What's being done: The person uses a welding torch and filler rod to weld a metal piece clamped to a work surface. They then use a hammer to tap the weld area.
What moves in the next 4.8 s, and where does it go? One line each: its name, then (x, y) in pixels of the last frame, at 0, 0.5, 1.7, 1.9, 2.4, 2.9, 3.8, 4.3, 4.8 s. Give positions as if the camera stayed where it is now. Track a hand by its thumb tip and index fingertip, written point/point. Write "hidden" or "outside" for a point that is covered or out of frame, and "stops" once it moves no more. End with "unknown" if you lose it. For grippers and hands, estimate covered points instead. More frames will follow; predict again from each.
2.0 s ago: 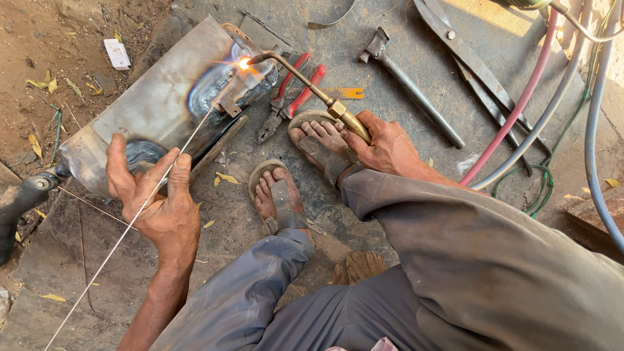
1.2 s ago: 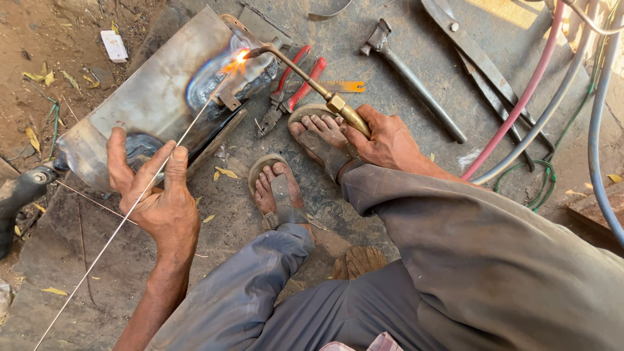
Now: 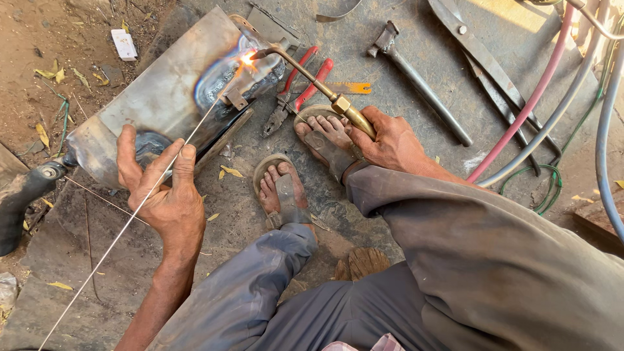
brass welding torch: (338, 102) (337, 102) (340, 101) (340, 100) (343, 97) (347, 93) (352, 90) stops
thin copper filler rod: (132, 219) (133, 221) (135, 225) (135, 227) (141, 225) (152, 221) (173, 203) (177, 202) (178, 201)
left hand: (195, 151)/(184, 144) (196, 153)/(185, 146) (201, 151)/(189, 143) (203, 151)/(191, 143) (205, 150)/(194, 144) (212, 149)/(200, 144) (220, 144)/(210, 142) (223, 146)/(215, 142) (224, 144)/(215, 142)
right hand: (353, 133)/(360, 128) (352, 133)/(358, 127) (355, 131)/(360, 125) (356, 130)/(362, 125) (358, 126)/(363, 121) (360, 122)/(367, 118) (362, 116)/(373, 112) stops

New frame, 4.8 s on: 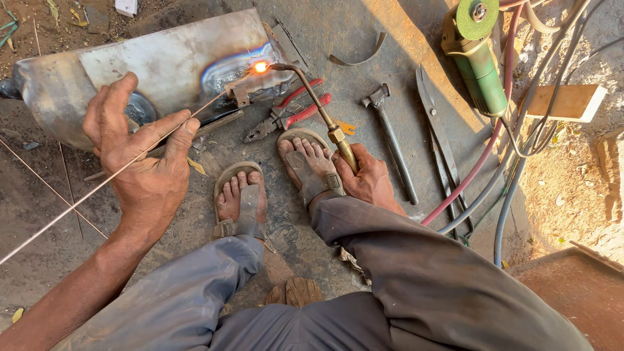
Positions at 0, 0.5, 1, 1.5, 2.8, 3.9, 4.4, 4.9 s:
brass welding torch: (334, 132) (333, 132) (332, 131) (333, 130) (333, 131) (335, 131) (402, 165) hidden
thin copper filler rod: (111, 176) (110, 179) (109, 179) (106, 180) (94, 193) (82, 183) (15, 158) (15, 158)
left hand: (200, 132)/(189, 127) (200, 134)/(192, 130) (199, 132)/(192, 127) (199, 133)/(192, 127) (203, 133)/(195, 125) (180, 126)/(175, 119) outside outside
right hand: (337, 158)/(341, 156) (335, 159)/(340, 155) (334, 157)/(338, 153) (335, 157)/(340, 154) (333, 157)/(341, 157) (335, 159)/(339, 151) (376, 179)/(397, 160) (376, 200)/(392, 186)

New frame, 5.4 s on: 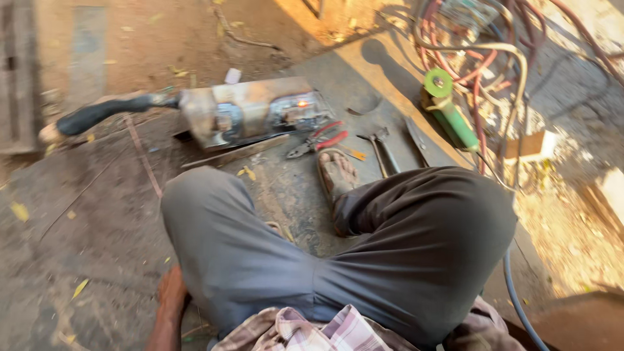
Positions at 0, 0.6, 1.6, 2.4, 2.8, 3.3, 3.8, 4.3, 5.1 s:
brass welding torch: hidden (395, 174) (393, 172) (382, 172) stops
small steel hammer: (386, 154) (386, 154) (386, 154) (364, 130) (324, 112) (273, 116) (260, 113) (275, 117) (306, 112)
metal muffler with pipe: (250, 111) (250, 111) (256, 124) (251, 132) (251, 150) (258, 122) (251, 124) (263, 128) (261, 144)
left hand: (197, 275)/(194, 273) (127, 166)/(89, 120) (142, 158)/(125, 155) (152, 185)/(141, 171) (150, 197)/(138, 183) (151, 161)/(138, 149) (151, 155)/(137, 145) (157, 155)/(152, 146) (157, 189)/(145, 171)
right hand: (395, 211)/(408, 207) (385, 196)/(399, 195) (391, 189)/(406, 192) (374, 143)/(374, 134) (342, 132)/(330, 106) (310, 128)/(284, 111) (287, 126)/(263, 104) (302, 135)/(282, 113) (329, 135)/(313, 110)

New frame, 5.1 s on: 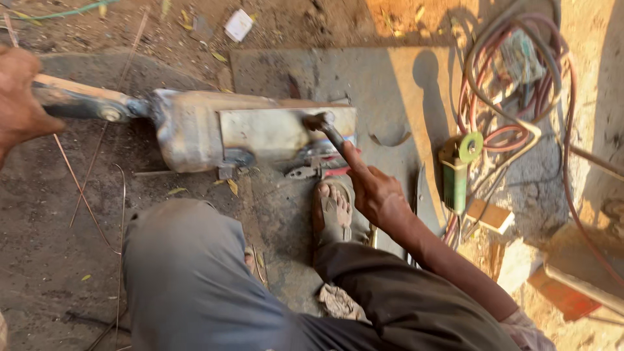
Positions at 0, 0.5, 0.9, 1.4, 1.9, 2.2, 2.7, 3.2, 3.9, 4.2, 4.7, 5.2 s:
brass welding torch: (373, 234) (373, 234) (373, 234) (373, 234) (373, 234) (373, 234) (373, 234) (373, 234) (386, 238) (388, 226) (383, 211) (376, 225)
small steel hammer: (337, 141) (372, 144) (380, 131) (377, 138) (374, 129) (373, 141) (409, 209) (398, 223) (407, 221) stops
metal muffler with pipe: (252, 130) (225, 136) (214, 131) (209, 131) (211, 121) (214, 129) (207, 122) (192, 127) (206, 103) (228, 110) (280, 105) (309, 114)
left hand: (66, 132)/(46, 102) (56, 148)/(28, 117) (40, 122)/(10, 93) (20, 128)/outside outside outside outside outside outside (1, 115)/(5, 79) (87, 146)/(64, 128) outside
right hand: (352, 183)/(350, 150) (365, 181)/(381, 153) (374, 173)/(390, 143) (377, 172)/(389, 141) (374, 170)/(380, 135) (369, 176)/(376, 147) (400, 221)/(407, 219) (386, 233)/(394, 232) (368, 242)/(378, 234) (361, 235)/(372, 225) (359, 220)/(370, 218) (354, 223)/(364, 220)

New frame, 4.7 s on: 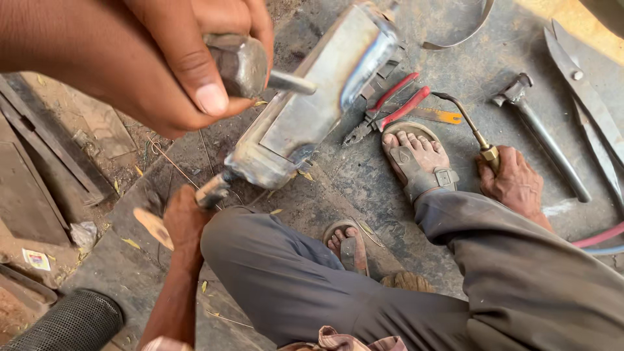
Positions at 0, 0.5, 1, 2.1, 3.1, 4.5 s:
brass welding torch: (487, 151) (491, 176) (483, 144) (477, 93) outside outside
thin copper filler rod: (177, 168) (177, 168) (177, 168) (177, 168) hidden (107, 78)
metal muffler with pipe: (312, 99) (286, 119) (280, 82) stops
left hand: (210, 201)/(191, 198) (186, 47)/(160, 21) (177, 55)/(151, 28) outside outside outside
right hand: (479, 167)/(498, 158) (475, 173)/(490, 164) (477, 164)/(501, 161) (473, 137)/(492, 143) outside outside

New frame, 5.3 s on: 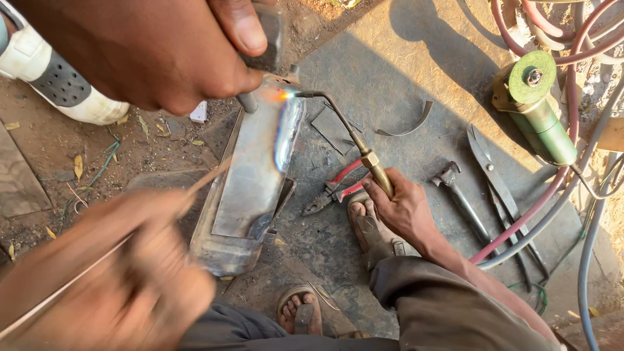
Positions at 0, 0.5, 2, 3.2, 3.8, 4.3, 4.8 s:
brass welding torch: (369, 158) (361, 150) (357, 147) (355, 144) stops
thin copper filler rod: (109, 253) (216, 257) (188, 242) (184, 241) (142, 230) (143, 235) (146, 238)
left hand: (210, 64)/(215, 63) (251, 144)/(252, 142) (253, 121)/(251, 90) (255, 131)/(203, 88) (247, 124)/(205, 86) (243, 125)/(210, 93) (245, 128)/(226, 97)
right hand: (369, 184)/(375, 184) (362, 175)/(370, 172) (360, 171)/(368, 161) (359, 169)/(368, 156) (357, 167)/(368, 158) (357, 167)/(371, 160) (355, 166)/(368, 155)

